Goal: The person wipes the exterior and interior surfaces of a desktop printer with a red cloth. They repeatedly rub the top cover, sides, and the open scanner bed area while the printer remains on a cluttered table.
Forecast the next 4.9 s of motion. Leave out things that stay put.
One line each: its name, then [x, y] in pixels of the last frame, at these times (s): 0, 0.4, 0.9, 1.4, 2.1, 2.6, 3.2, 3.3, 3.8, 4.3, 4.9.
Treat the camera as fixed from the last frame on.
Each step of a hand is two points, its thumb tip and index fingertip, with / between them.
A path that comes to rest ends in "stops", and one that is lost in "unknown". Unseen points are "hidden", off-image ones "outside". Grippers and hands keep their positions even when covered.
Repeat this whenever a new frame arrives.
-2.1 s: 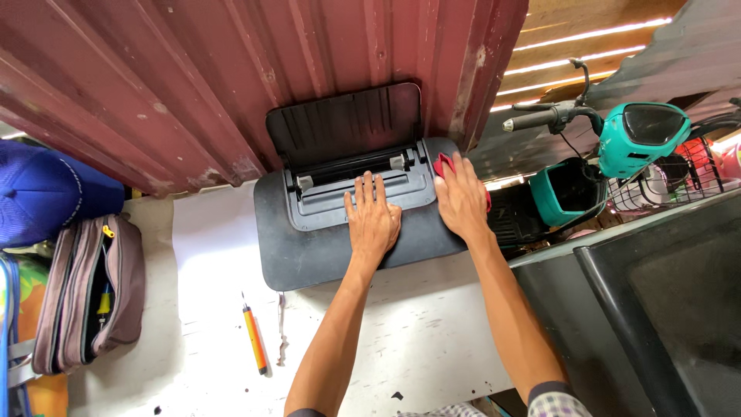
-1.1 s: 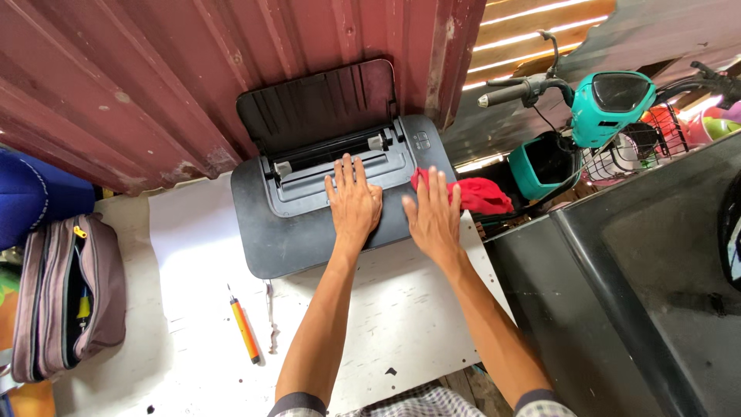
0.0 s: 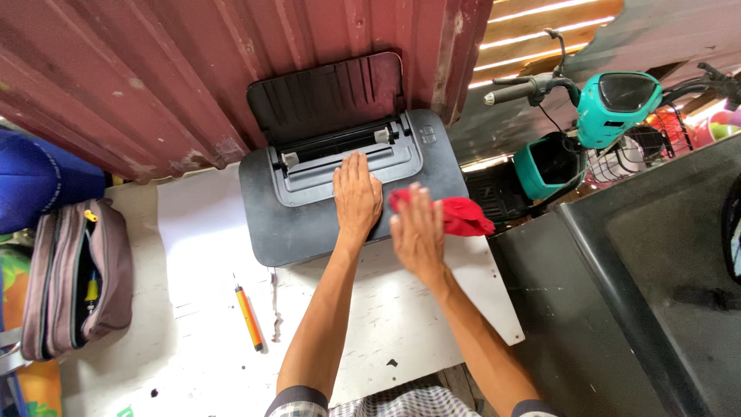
red cloth: [454, 214] [435, 217] [396, 234] [400, 219] [412, 210] [370, 226] [366, 223] [355, 226] [321, 214] [299, 201] [292, 190]
left hand: [373, 176]/[362, 153] [367, 176]/[341, 158] [319, 200]/[287, 182] [305, 200]/[279, 187] [297, 201]/[275, 187] [266, 208]/[261, 191] [253, 209]/[227, 195] [251, 205]/[230, 193] [246, 208]/[237, 190] [222, 211]/[238, 194] [212, 211]/[220, 194]
right hand: [395, 216]/[406, 193] [375, 228]/[384, 204] [337, 252]/[351, 222] [336, 231]/[350, 203] [347, 209]/[361, 186] [309, 247]/[316, 224] [299, 229]/[315, 202] [286, 239]/[299, 215] [258, 236]/[264, 210] [251, 231]/[244, 208] [243, 216]/[237, 193]

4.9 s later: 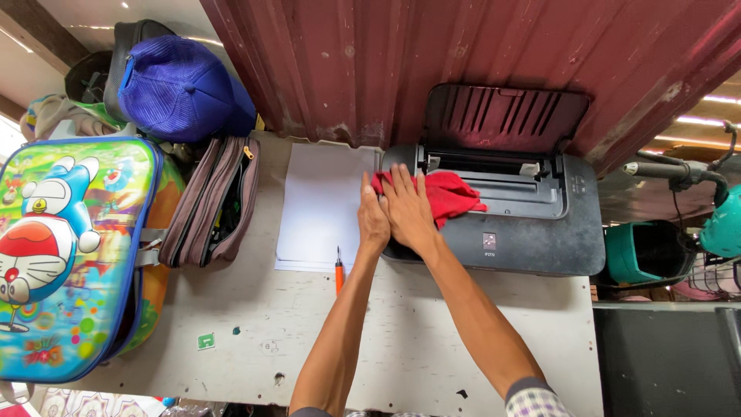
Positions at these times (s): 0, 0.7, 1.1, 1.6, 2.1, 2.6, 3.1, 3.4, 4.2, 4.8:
red cloth: [440, 193] [443, 183] [442, 185] [441, 192] [441, 196] [448, 229] [472, 255] [481, 259] [520, 270] [552, 265]
left hand: [367, 188]/[366, 173] [366, 189]/[372, 174] [366, 187]/[372, 175] [365, 188]/[372, 175] [366, 186]/[374, 175] [366, 187]/[377, 175] [377, 189]/[381, 175] [397, 196]/[386, 175] [427, 207]/[406, 179] [474, 216]/[482, 188]
right hand: [385, 201]/[386, 178] [389, 185]/[390, 165] [385, 178]/[393, 159] [387, 200]/[390, 181] [389, 209]/[391, 185] [391, 235]/[395, 212] [413, 251]/[424, 230] [423, 252]/[436, 231] [455, 252]/[474, 233] [493, 247]/[507, 229]

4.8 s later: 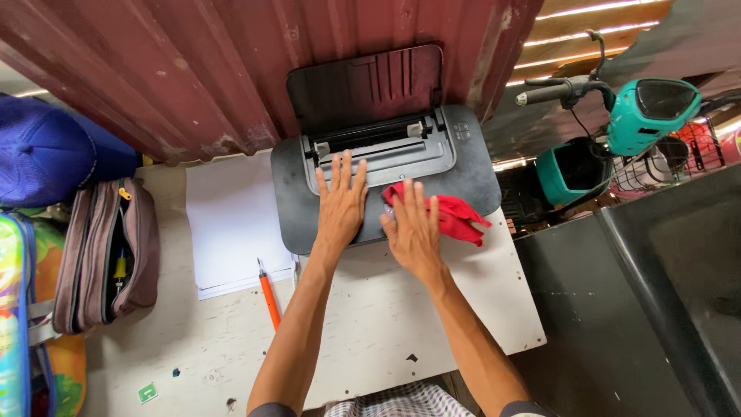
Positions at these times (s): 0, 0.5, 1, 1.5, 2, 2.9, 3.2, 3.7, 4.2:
red cloth: [447, 214] [490, 210] [505, 217] [503, 188] [496, 170] [461, 128] [465, 117] [488, 143] [494, 152]
left hand: [365, 189]/[362, 160] [428, 192]/[421, 161] [435, 201]/[437, 162] [447, 199]/[438, 161] stops
right hand: [388, 214]/[401, 192] [432, 203]/[447, 182] [456, 197]/[476, 176] [448, 167]/[465, 145] [447, 150]/[458, 130] [453, 140]/[458, 123] [456, 127]/[466, 111] [445, 121]/[454, 106] [449, 132]/[454, 116]

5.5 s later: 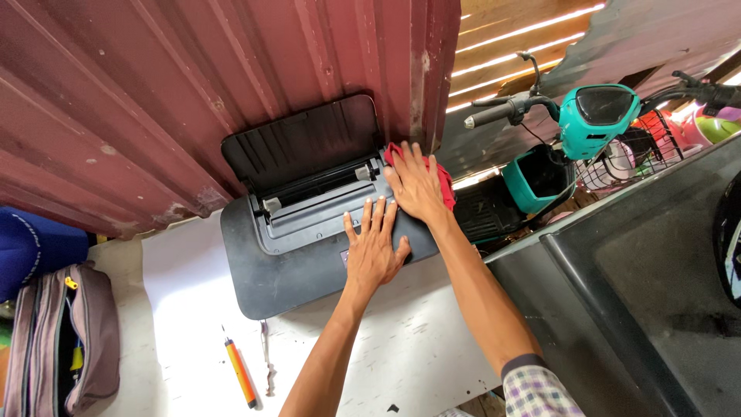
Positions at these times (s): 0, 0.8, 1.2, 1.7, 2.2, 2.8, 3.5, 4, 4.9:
red cloth: [439, 180] [408, 158] [424, 187] [465, 238] [466, 236] [453, 230] [446, 207] [444, 198] [431, 219]
left hand: [405, 240]/[390, 202] [404, 241]/[391, 203] [402, 242]/[389, 205] [385, 237]/[380, 207] [376, 233]/[372, 212] [370, 236]/[369, 212] [374, 238]/[374, 216] [375, 237]/[373, 214] [359, 234]/[347, 209]
right hand: [389, 171]/[396, 152] [400, 171]/[406, 152] [408, 202]/[421, 179] [414, 223]/[430, 201] [416, 224]/[430, 201] [393, 234]/[402, 208] [385, 203]/[395, 186] [388, 193]/[398, 171] [372, 224]/[374, 208]

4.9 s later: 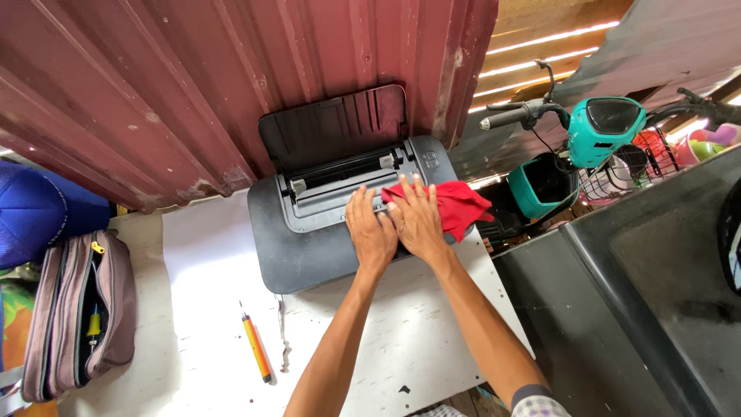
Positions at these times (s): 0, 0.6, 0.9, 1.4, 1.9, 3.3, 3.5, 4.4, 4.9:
red cloth: [449, 205] [417, 196] [439, 210] [400, 209] [372, 211] [401, 202] [379, 194] [406, 192] [410, 194]
left hand: [381, 215]/[371, 190] [308, 219]/[286, 201] [305, 221]/[282, 203] [284, 223]/[276, 203] [274, 218]/[261, 199] [284, 216]/[268, 198] stops
right hand: [392, 207]/[393, 193] [364, 208]/[365, 199] [378, 203]/[385, 194] [343, 216]/[346, 211] [314, 226]/[319, 212] [337, 209]/[349, 189] [326, 221]/[331, 201] [345, 206]/[359, 184] [350, 205]/[363, 184]

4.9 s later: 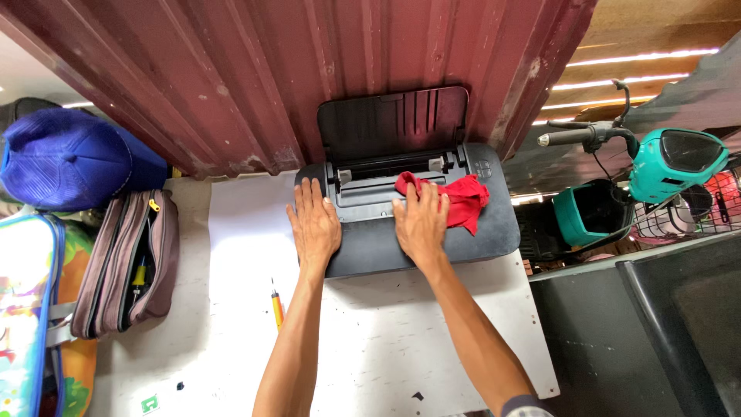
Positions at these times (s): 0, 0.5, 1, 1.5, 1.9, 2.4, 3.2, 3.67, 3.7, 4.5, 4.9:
red cloth: [455, 199] [458, 196] [433, 182] [423, 182] [398, 180] [392, 186] [456, 181] [415, 174] [406, 173] [432, 169] [424, 176]
left hand: [325, 200]/[313, 181] [326, 200]/[313, 179] [326, 198]/[313, 180] [331, 191]/[314, 182] [331, 191]/[316, 165] stops
right hand: [392, 201]/[407, 182] [398, 198]/[415, 180] [373, 195]/[386, 176] [386, 192]/[382, 177] [367, 204]/[359, 188] [348, 215]/[347, 197] [403, 198]/[413, 180] [367, 181]/[371, 155] [363, 182]/[365, 157] [382, 174]/[390, 153] [374, 191]/[382, 172]

